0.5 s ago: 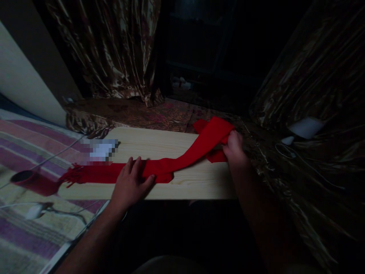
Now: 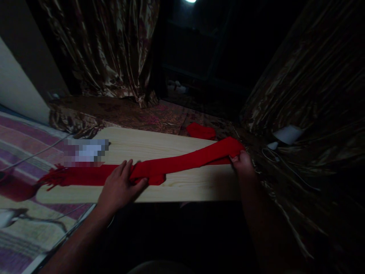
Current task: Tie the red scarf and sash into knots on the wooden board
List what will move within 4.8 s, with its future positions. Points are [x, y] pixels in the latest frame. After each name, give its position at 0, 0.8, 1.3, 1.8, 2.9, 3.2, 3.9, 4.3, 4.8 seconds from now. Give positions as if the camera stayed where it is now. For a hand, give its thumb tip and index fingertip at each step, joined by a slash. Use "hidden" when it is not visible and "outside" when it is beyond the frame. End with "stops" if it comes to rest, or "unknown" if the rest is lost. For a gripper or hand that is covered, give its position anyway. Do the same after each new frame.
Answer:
red fringed scarf: [185, 161] [175, 169] [178, 153] [182, 162] [177, 165] [177, 165] [177, 166] [176, 166] [179, 165]
left hand: [144, 178]/[131, 161] [145, 180]/[138, 166] [149, 184]/[139, 165] [147, 178]/[138, 162] [144, 176]/[138, 160] [115, 180]/[116, 165] [45, 198]/[60, 184] [126, 182]/[131, 170] [162, 176]/[164, 168]
right hand: [238, 148]/[236, 147] [186, 171]/[184, 159] [197, 155]/[191, 141] [226, 153]/[220, 142] [192, 162]/[191, 154] stops

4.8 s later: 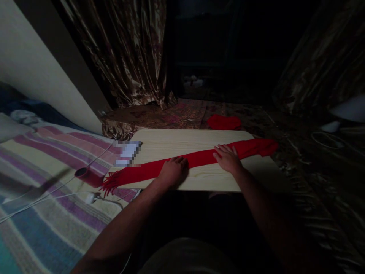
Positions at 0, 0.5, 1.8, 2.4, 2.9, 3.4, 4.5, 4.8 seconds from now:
red fringed scarf: [202, 158] [204, 157] [203, 153] [198, 126] [193, 134] [192, 139] [192, 135] [194, 134]
left hand: [187, 168]/[188, 161] [184, 162]/[185, 159] [180, 140]/[182, 143] [174, 134]/[174, 136] [168, 133]/[167, 128] [166, 140]/[167, 135] [168, 138]/[169, 132] [170, 133]/[170, 127]
right hand: [215, 154]/[214, 148] [215, 153]/[215, 148] [227, 156]/[224, 140] [220, 129]/[220, 118] [216, 136]/[212, 129] [218, 134]/[215, 134] [218, 131]/[215, 132] [217, 135]/[214, 133]

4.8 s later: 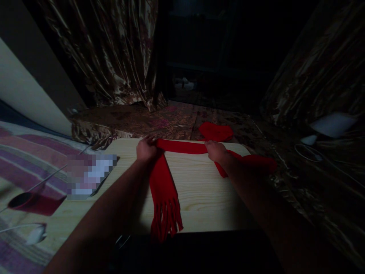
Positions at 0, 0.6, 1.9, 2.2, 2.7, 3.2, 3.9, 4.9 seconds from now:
red fringed scarf: [184, 147] [187, 146] [190, 147] [189, 148] [191, 149] [200, 160] [185, 175] [170, 167]
left hand: [155, 145]/[155, 137] [167, 151]/[165, 143] [165, 150]/[165, 142] [184, 170]/[184, 161] [200, 183]/[197, 168] [216, 182]/[197, 154] [164, 182]/[160, 166] unknown
right hand: [210, 149]/[207, 146] [212, 150]/[207, 144] [227, 169]/[224, 169] [225, 163]/[222, 161] [223, 186]/[222, 169] [211, 167]/[204, 166] [211, 158]/[209, 154] [211, 150]/[206, 146]

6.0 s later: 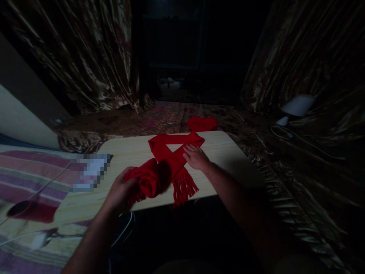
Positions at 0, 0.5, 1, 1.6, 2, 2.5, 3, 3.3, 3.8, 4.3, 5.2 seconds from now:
left hand: [145, 178]/[140, 171] [143, 178]/[140, 170] [159, 146]/[150, 136] [150, 142]/[152, 135] [153, 140]/[152, 134] [163, 143]/[160, 135] [166, 146]/[162, 137] [168, 160]/[168, 150] [152, 190]/[155, 174] [150, 196]/[156, 177] unknown
right hand: [184, 154]/[183, 147] [185, 153]/[187, 146] [199, 140]/[198, 131] [201, 138]/[195, 132] [198, 138]/[195, 132] [189, 141]/[189, 132] [186, 143]/[188, 135] [194, 142]/[193, 137] [170, 177]/[167, 171] [170, 177]/[167, 170] [174, 167]/[170, 167]

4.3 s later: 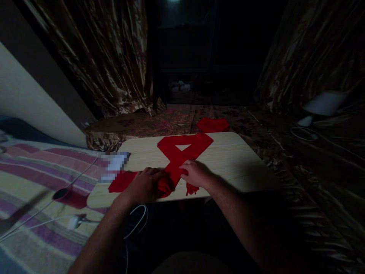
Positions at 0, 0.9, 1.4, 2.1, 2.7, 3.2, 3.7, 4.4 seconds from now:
red fringed scarf: [180, 158] [179, 156] [183, 152] [184, 151] [193, 146] [190, 157] [186, 157] [186, 156]
right hand: [182, 175]/[179, 168] [185, 166]/[182, 165] [182, 163]/[180, 161] [180, 163]/[183, 159] [231, 137]/[227, 136] [207, 165]/[199, 162] [187, 182]/[184, 184] [181, 164]/[184, 164]

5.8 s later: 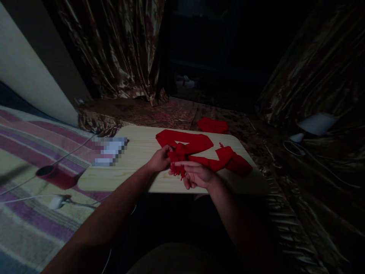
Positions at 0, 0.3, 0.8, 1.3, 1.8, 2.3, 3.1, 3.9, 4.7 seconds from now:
red fringed scarf: [185, 152] [185, 153] [186, 153] [187, 153] [190, 157] [192, 152] [192, 154] stops
left hand: [174, 160]/[172, 154] [167, 160]/[171, 159] [178, 163]/[179, 152] [180, 164]/[183, 153] [181, 165]/[184, 153] [183, 166]/[183, 153] [179, 170]/[185, 157] [180, 170]/[185, 156] [182, 167]/[184, 153]
right hand: [182, 170]/[172, 166] [189, 178]/[186, 176] [210, 169]/[200, 162] [199, 160]/[191, 155] [202, 161]/[200, 162] [207, 149]/[203, 145] [218, 160]/[215, 155] [221, 163]/[213, 156] [195, 136]/[194, 133]

